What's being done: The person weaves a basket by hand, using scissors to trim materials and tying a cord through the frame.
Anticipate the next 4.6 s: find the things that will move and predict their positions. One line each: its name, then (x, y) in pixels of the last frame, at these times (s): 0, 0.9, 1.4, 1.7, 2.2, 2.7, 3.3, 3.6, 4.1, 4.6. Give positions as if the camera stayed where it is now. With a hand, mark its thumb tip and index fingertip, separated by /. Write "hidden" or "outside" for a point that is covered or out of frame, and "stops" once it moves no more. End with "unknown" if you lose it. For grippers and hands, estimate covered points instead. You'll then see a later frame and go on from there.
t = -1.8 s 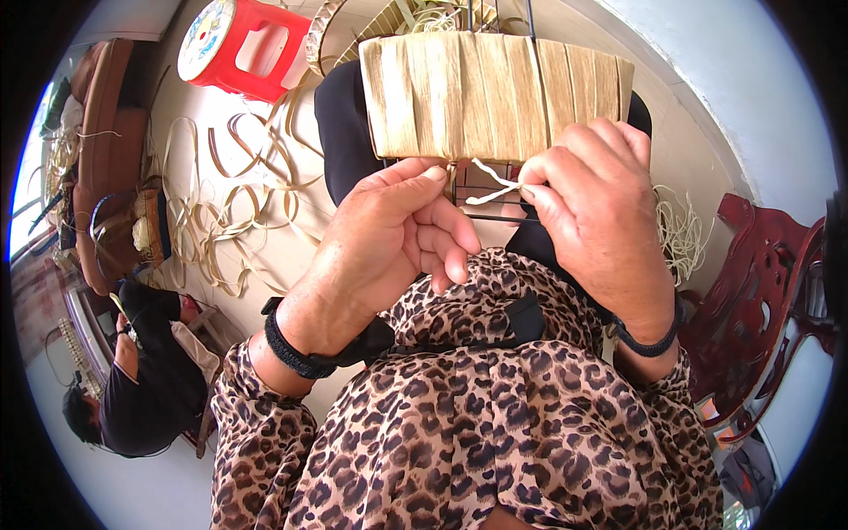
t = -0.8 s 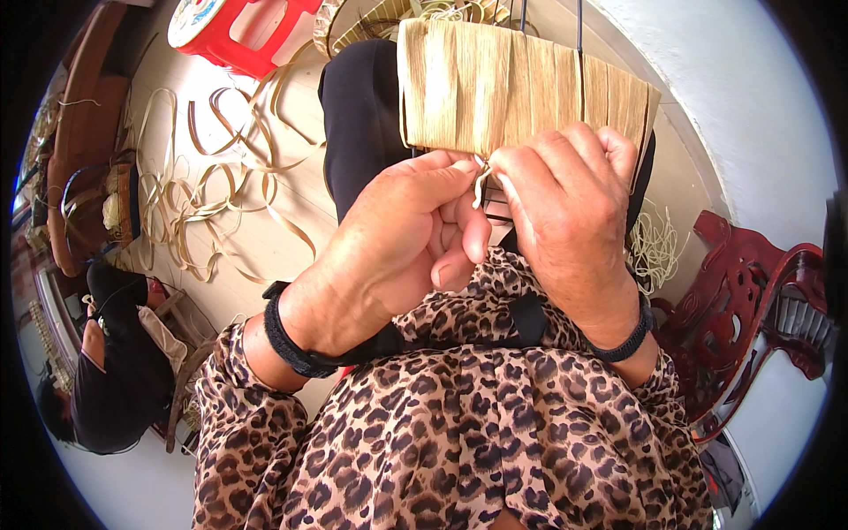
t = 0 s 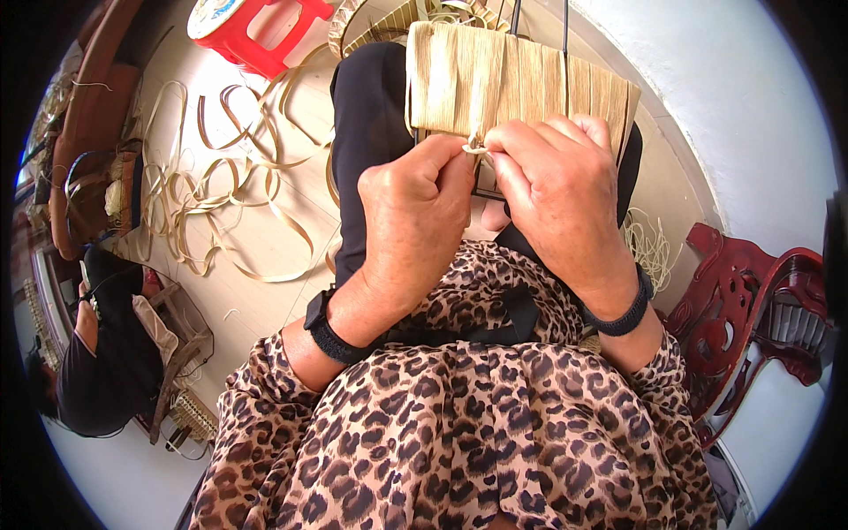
cream twisted cord: (477, 148) (510, 120) (495, 118) (486, 119) (486, 119) (478, 134) (479, 142) (473, 141) (480, 137) (531, 174)
left hand: (469, 148)/(475, 153) (497, 119)/(497, 118) (504, 111)/(501, 101) (496, 118)/(498, 112) (491, 120)/(493, 116) (482, 120)/(477, 114) (476, 137)/(469, 127) (472, 134)/(465, 128) (480, 132)/(497, 125) (478, 133)/(497, 124)
right hand: (513, 142)/(512, 138) (533, 121)/(533, 111) (522, 126)/(529, 120) (520, 123)/(524, 121) (516, 119)/(518, 107) (509, 143)/(520, 142) (510, 149)/(519, 140) (505, 145)/(515, 145) (502, 142)/(516, 141) (627, 109)/(627, 104)

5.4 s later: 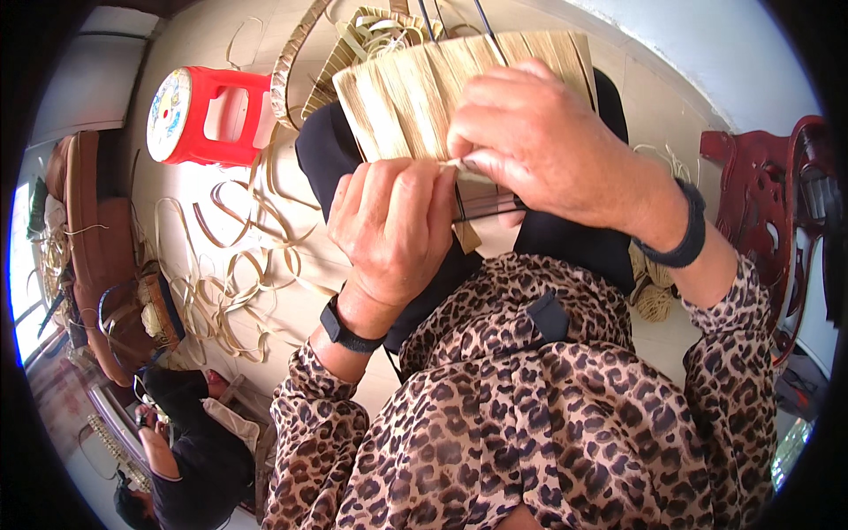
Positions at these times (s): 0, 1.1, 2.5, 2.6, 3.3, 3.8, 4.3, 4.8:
wire basket frame wrapped in tan strips: (453, 95) (468, 112) (463, 107) (464, 107) (464, 92) (464, 95) (463, 91) (465, 98)
cream twisted cord: (454, 163) (468, 176) (478, 153) (477, 154) (466, 158) (460, 169) stops
left hand: (443, 158)/(441, 151) (442, 187)/(441, 187) (468, 162)/(467, 172) (462, 150)/(467, 161) (462, 157)/(470, 140) (451, 141)/(451, 137) (437, 135)/(442, 132) (446, 149)/(446, 149)
right hand: (479, 149)/(486, 137) (524, 142)/(522, 131) (516, 121)/(526, 116) (517, 124)/(525, 117) (503, 143)/(504, 132) (504, 168)/(514, 171) (504, 163)/(512, 168) (499, 170)/(510, 177)

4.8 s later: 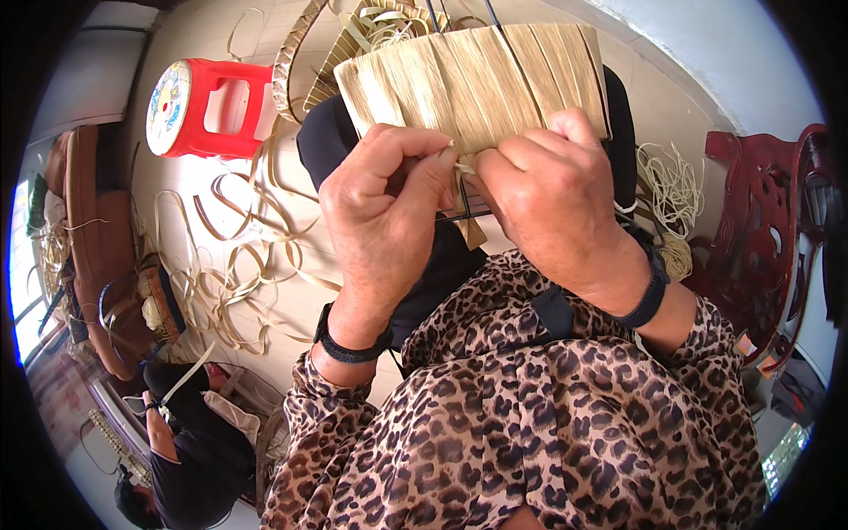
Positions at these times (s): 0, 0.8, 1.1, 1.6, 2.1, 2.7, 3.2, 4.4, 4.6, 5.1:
cream twisted cord: (464, 167) (465, 159) (460, 156) (451, 145) (448, 163) (463, 156) (464, 151) (466, 152) (476, 150) (469, 156)
left hand: (451, 144)/(451, 143) (451, 141)/(454, 137) (450, 140)/(454, 133) (446, 143)/(448, 130) (436, 165)/(430, 142) (449, 150)/(441, 155) (443, 152)/(443, 151) (428, 171)/(416, 160) (438, 171)/(426, 160) (449, 172)/(445, 157)
right hand: (504, 165)/(514, 173) (503, 157)/(511, 166) (491, 161)/(502, 167) (478, 141)/(489, 126) (477, 139)/(487, 135) (503, 132)/(506, 131) (505, 123)/(510, 130) (514, 140)/(524, 137) (523, 143)/(531, 136) (507, 146)/(502, 135)

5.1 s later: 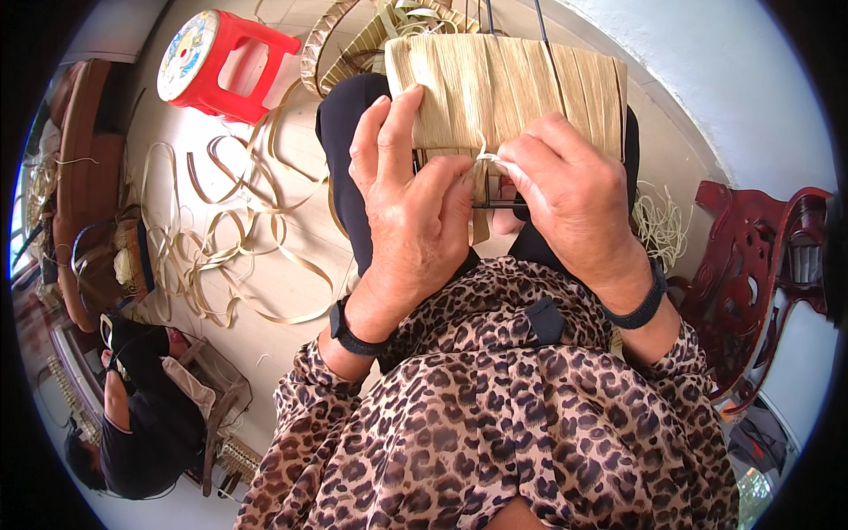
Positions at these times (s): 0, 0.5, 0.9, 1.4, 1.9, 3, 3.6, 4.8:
cream twisted cord: (489, 158) (498, 160) (495, 161) (480, 161) (472, 161) (496, 141) (502, 142) (485, 148)
left hand: (465, 168)/(466, 153) (485, 182)/(478, 164) (490, 180)/(473, 182) (481, 168)/(490, 193) (443, 158)/(431, 168) (468, 122)/(457, 131) (500, 135)/(500, 141) (484, 132)/(474, 137)
right hand: (525, 155)/(524, 144) (527, 155)/(536, 154) (527, 153)/(544, 153) (521, 152)/(531, 151) (514, 147)/(536, 148) (524, 148)/(536, 154) (532, 133)/(530, 124) (508, 143)/(520, 137)

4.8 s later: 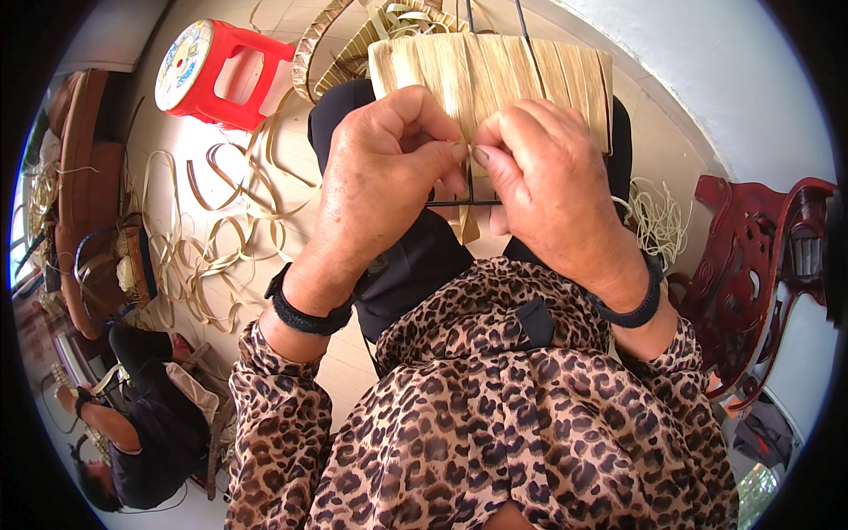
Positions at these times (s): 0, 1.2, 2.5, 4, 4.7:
wire basket frame wrapped in tan strips: (488, 90) (482, 83) (483, 91) (488, 100) (454, 119)
cream twisted cord: (470, 148) (609, 193) (472, 135) (495, 138) (464, 152)
left hand: (469, 133)/(459, 138) (452, 136)/(457, 129) (444, 157)/(446, 150) (459, 145)/(474, 127) (455, 77)/(470, 27)
right hand: (495, 143)/(505, 136) (483, 129)/(488, 123) (508, 120)/(518, 104) (530, 117)/(545, 109) (480, 114)/(492, 98)

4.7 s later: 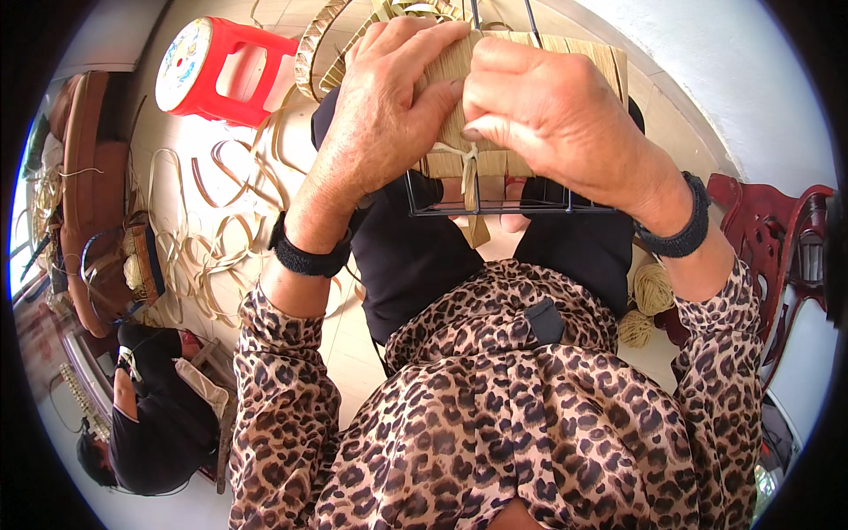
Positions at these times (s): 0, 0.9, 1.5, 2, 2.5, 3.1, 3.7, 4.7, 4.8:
wire basket frame wrapped in tan strips: (457, 119) (465, 145) (469, 140) (471, 140) (463, 132) (446, 136) (437, 140) (471, 114) (470, 114)
cream twisted cord: (468, 154) (472, 203) (477, 193) (481, 192) (478, 183) (469, 184) (458, 188) (475, 205) (474, 206)
left hand: (458, 74)/(473, 23) (450, 145)/(453, 77) (465, 195)/(462, 188) (464, 210)/(467, 205) (470, 212)/(467, 209) (481, 195)/(467, 198) (472, 190)/(462, 204) (485, 200)/(477, 193) (486, 199)/(477, 196)
right hand: (484, 115)/(496, 98) (497, 157)/(501, 148) (501, 152)/(509, 141) (505, 151)/(510, 137) (492, 140)/(501, 124) (476, 140)/(493, 124) (473, 154)/(476, 133) (495, 172)/(498, 167) (497, 171)/(503, 167)

